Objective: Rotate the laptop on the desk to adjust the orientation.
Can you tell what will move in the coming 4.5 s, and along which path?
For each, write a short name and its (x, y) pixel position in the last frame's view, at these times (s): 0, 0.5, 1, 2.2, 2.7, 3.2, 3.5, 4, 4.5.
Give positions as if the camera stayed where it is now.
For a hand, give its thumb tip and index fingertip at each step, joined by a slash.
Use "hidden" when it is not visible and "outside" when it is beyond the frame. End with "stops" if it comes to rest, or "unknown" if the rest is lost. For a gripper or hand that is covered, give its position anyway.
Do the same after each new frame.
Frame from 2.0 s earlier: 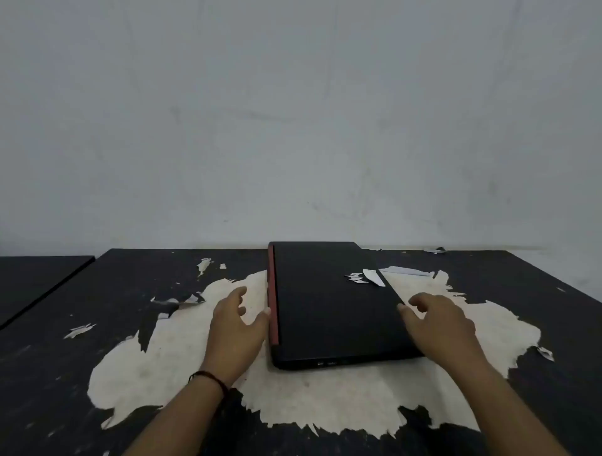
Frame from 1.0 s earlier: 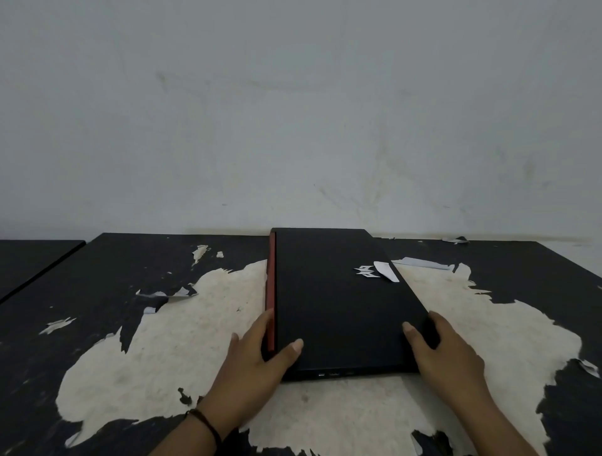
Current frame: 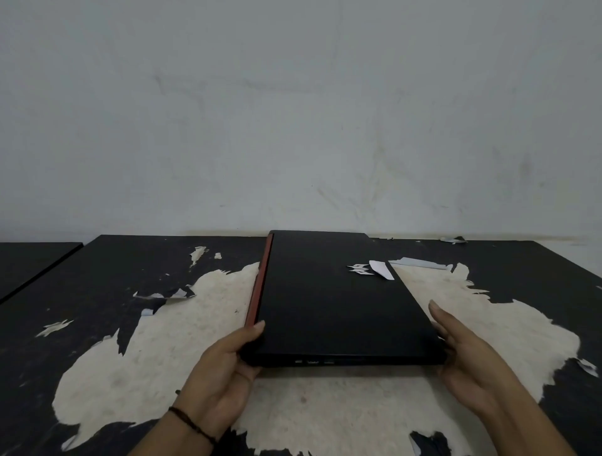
black laptop with red hinge: (329, 286) (331, 287) (333, 293) (340, 294) (308, 281) (303, 273) (302, 270) (308, 266) (310, 261)
left hand: (266, 327)/(277, 321) (266, 335)/(273, 323) (249, 324)/(259, 315) (329, 330)/(327, 311) (267, 300)/(273, 289) (241, 299)/(249, 286) (236, 287)/(239, 283) (230, 285)/(237, 280) (228, 283)/(234, 273)
right hand: (424, 307)/(408, 315) (411, 319)/(387, 313) (403, 332)/(386, 321) (364, 330)/(355, 327) (402, 304)/(394, 323) (375, 303)/(370, 303) (365, 299)/(362, 297) (364, 295)/(364, 298) (363, 296)/(355, 298)

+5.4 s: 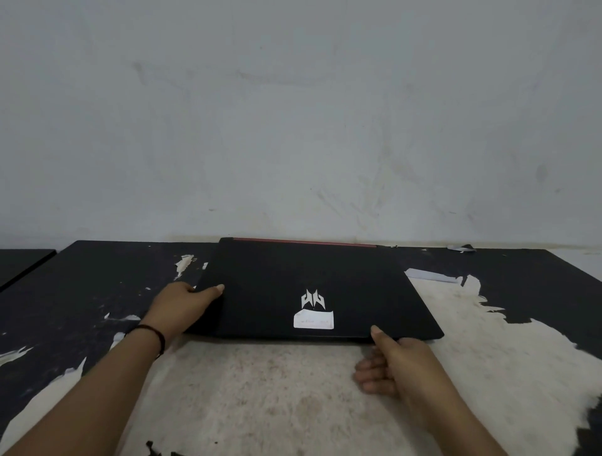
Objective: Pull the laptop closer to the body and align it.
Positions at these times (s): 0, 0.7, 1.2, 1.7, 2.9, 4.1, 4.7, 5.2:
black laptop with red hinge: (307, 282) (306, 283) (308, 282) (307, 284) (309, 353) outside outside outside
left hand: (222, 283)/(205, 307) (227, 276)/(205, 302) (229, 280)/(202, 305) (223, 282)/(208, 308) (161, 379)/(148, 348) outside outside outside
right hand: (371, 327)/(365, 355) (396, 286)/(410, 317) (397, 283)/(417, 317) (390, 287)/(417, 321) (469, 370)/(530, 426) outside outside outside

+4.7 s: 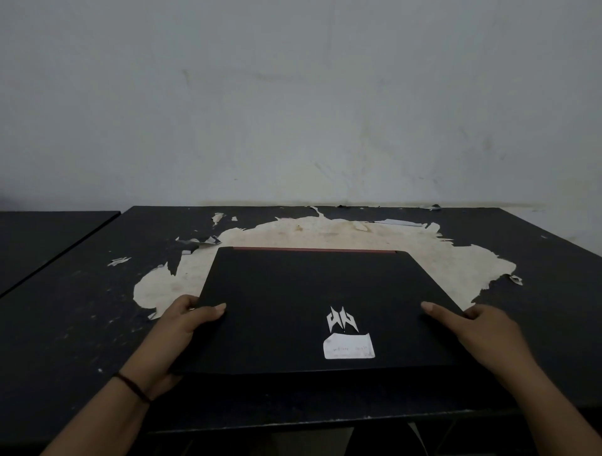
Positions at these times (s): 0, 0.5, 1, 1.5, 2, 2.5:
left hand: (227, 306)/(220, 308) (231, 294)/(212, 322) (228, 290)/(197, 322) (230, 289)/(196, 322) (229, 289)/(192, 320) (224, 287)/(192, 313)
right hand: (422, 301)/(462, 341) (426, 301)/(456, 329) (426, 300)/(456, 336) (422, 300)/(457, 339) (415, 303)/(469, 342) (416, 301)/(444, 320)

